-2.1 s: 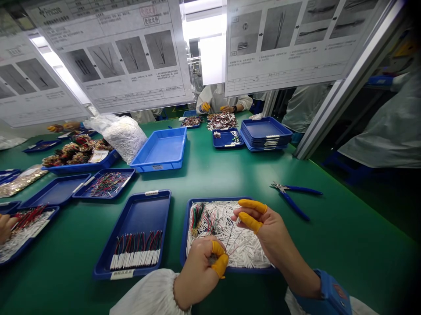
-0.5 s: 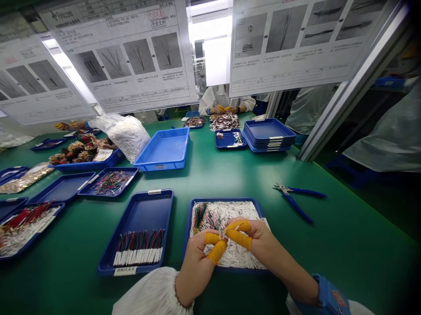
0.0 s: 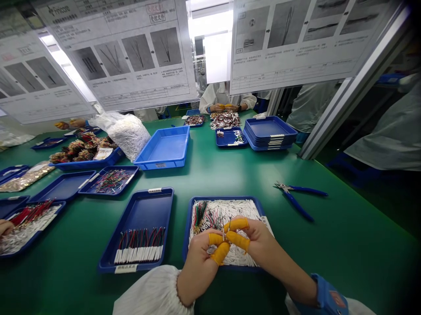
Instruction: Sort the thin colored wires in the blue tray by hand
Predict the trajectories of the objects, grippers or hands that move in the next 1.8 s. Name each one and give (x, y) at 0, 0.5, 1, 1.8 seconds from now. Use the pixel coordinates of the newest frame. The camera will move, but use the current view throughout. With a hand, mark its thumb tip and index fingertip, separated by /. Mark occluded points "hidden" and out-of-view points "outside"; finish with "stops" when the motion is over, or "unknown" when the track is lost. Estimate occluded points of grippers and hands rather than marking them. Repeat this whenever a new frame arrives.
left hand: (228, 246)/(231, 246) (230, 248)/(230, 249) (227, 246)/(226, 250) (234, 251)/(230, 256)
right hand: (225, 235)/(224, 237) (225, 239)/(229, 236) (228, 233)/(230, 237) (222, 243)/(224, 241)

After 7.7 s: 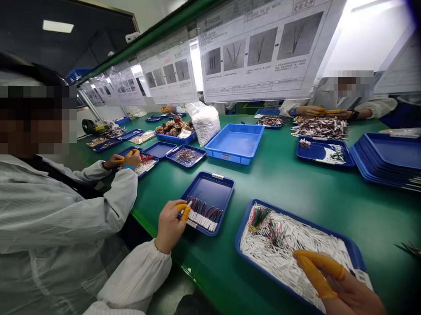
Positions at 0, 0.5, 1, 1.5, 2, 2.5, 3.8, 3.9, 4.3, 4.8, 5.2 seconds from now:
thin colored wire set with white sleeves: hidden hidden hidden hidden (275, 229) (303, 241) (305, 248) (306, 250) (305, 254) (285, 243) (289, 235)
left hand: (186, 209)/(190, 208) (179, 207)/(179, 210) (174, 204)/(183, 201) (271, 243)/(268, 246) (275, 239)/(276, 245) (301, 267)/(299, 273) (301, 258)/(295, 264) (301, 260)/(295, 265) (302, 266)/(291, 275) (289, 241)/(284, 248) (289, 242)/(284, 248)

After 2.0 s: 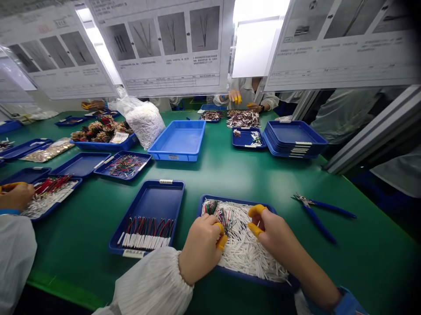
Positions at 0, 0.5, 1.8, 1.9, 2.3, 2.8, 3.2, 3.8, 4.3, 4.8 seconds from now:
thin colored wire set with white sleeves: (222, 224) (243, 228) (244, 237) (245, 238) (244, 243) (231, 235) (232, 227) stops
left hand: (224, 235)/(225, 241) (245, 254)/(244, 259) (243, 248)/(239, 256) (243, 250)/(239, 257) (245, 254)/(238, 269) (233, 234)/(230, 243) (233, 235)/(230, 243) (235, 238)/(240, 236) (233, 235)/(238, 234) (234, 239)/(238, 239)
right hand: (253, 223)/(249, 219) (246, 222)/(247, 213) (248, 223)/(248, 224) (248, 223)/(249, 223) (245, 228)/(247, 234) (239, 243)/(242, 247) (241, 232)/(238, 221) (237, 237)/(232, 229) (255, 218)/(256, 212) (264, 214)/(267, 208)

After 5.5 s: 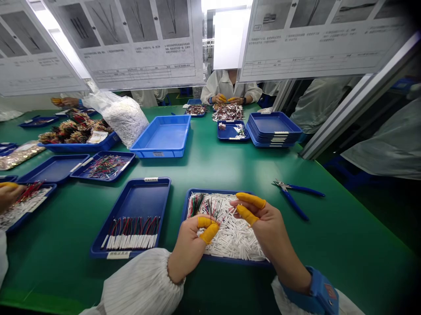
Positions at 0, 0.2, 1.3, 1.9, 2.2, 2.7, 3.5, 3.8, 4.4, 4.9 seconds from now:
thin colored wire set with white sleeves: (216, 218) (218, 223) (224, 227) (228, 233) (231, 234) (235, 236) (234, 236) (229, 236) (218, 222) (223, 221)
left hand: (217, 227)/(221, 228) (221, 233)/(224, 236) (224, 235)/(226, 241) (226, 242)/(225, 252) (226, 244)/(226, 255) (225, 245)/(224, 257) (225, 246)/(224, 256) (226, 244)/(224, 254) (223, 233)/(225, 233) (225, 235)/(226, 230)
right hand: (236, 207)/(237, 197) (241, 203)/(244, 195) (235, 209)/(231, 203) (248, 200)/(251, 197) (242, 205)/(245, 199) (237, 212)/(235, 206) (240, 219)/(233, 208) (235, 219)/(227, 210) (219, 228)/(216, 229) (223, 223)/(220, 219)

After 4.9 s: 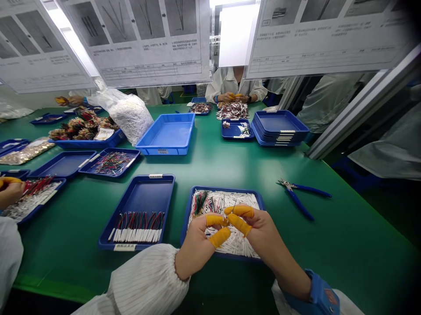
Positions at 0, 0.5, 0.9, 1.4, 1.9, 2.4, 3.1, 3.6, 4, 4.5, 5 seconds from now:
thin colored wire set with white sleeves: (227, 217) (227, 221) (226, 220) (227, 218) (228, 217) (230, 219) (229, 226) (142, 221) (107, 234) (109, 232) (112, 229)
left hand: (229, 231)/(230, 226) (228, 231)/(228, 230) (228, 231)/(228, 233) (228, 230)/(223, 231) (229, 231)/(235, 247) (230, 233)/(230, 242) (229, 234)/(222, 249) (138, 230)/(143, 228) (104, 242)/(109, 243) (136, 224)/(142, 217) (212, 219)/(213, 222)
right hand: (227, 219)/(225, 215) (223, 225)/(224, 220) (223, 225)/(222, 218) (226, 222)/(225, 222) (227, 225)/(226, 227) (229, 220)/(228, 223) (231, 213)/(236, 221) (227, 222)/(218, 219) (226, 224)/(219, 223) (231, 218)/(221, 215) (235, 210)/(231, 198)

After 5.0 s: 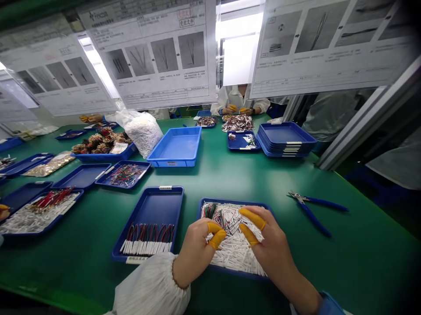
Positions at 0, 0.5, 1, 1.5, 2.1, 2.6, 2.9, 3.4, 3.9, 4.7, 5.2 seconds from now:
thin colored wire set with white sleeves: (227, 229) (231, 234) (239, 241) (238, 242) (241, 249) (234, 238) (234, 239) (236, 239) (233, 235) (237, 240) (234, 239)
left hand: (223, 233)/(224, 236) (236, 246)/(235, 246) (237, 250)/(233, 255) (239, 257)/(234, 262) (240, 259)/(237, 270) (235, 246)/(231, 255) (237, 248)/(233, 257) (237, 249)/(233, 260) (237, 247)/(240, 247) (237, 251)/(240, 251) (233, 248)/(235, 247)
right hand: (245, 224)/(242, 210) (232, 238)/(230, 241) (248, 224)/(247, 228) (242, 230)/(240, 228) (241, 235)/(241, 235) (253, 239)/(242, 236) (252, 237)/(242, 240) (253, 236)/(240, 235) (242, 233)/(234, 220) (254, 215)/(257, 206) (254, 219)/(258, 206)

